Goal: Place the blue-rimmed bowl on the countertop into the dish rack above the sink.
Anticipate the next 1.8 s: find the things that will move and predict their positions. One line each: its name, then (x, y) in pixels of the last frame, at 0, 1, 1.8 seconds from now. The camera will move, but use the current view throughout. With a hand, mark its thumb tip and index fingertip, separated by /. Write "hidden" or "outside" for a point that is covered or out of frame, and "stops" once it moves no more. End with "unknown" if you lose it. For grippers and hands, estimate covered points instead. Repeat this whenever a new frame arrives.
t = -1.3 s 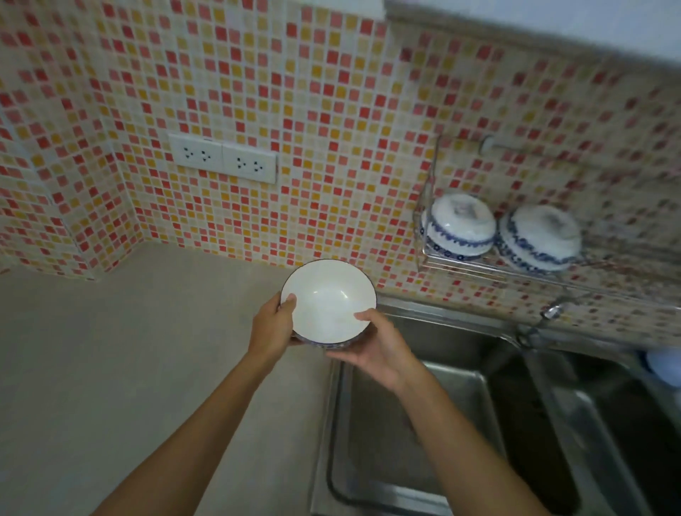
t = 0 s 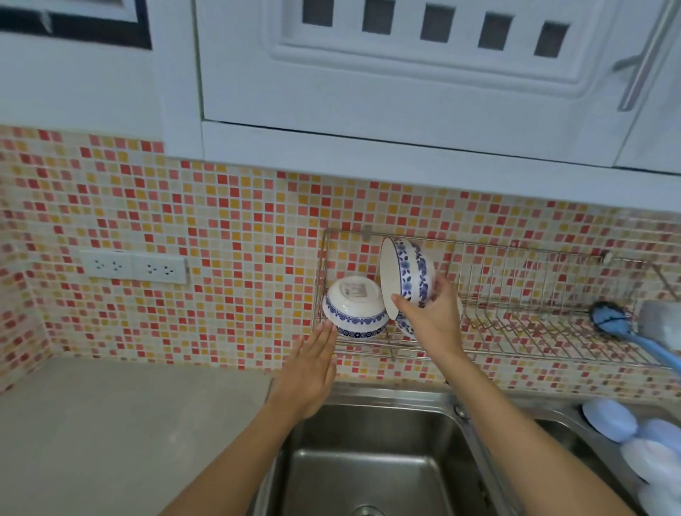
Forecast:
white bowl with blue floral rim: (408, 278) (352, 292) (361, 292)
left hand: (339, 357)/(335, 324) (338, 354)/(334, 323) (359, 329)/(350, 297)
right hand: (392, 297)/(422, 275) (362, 324)/(362, 277) (422, 320)/(443, 293)

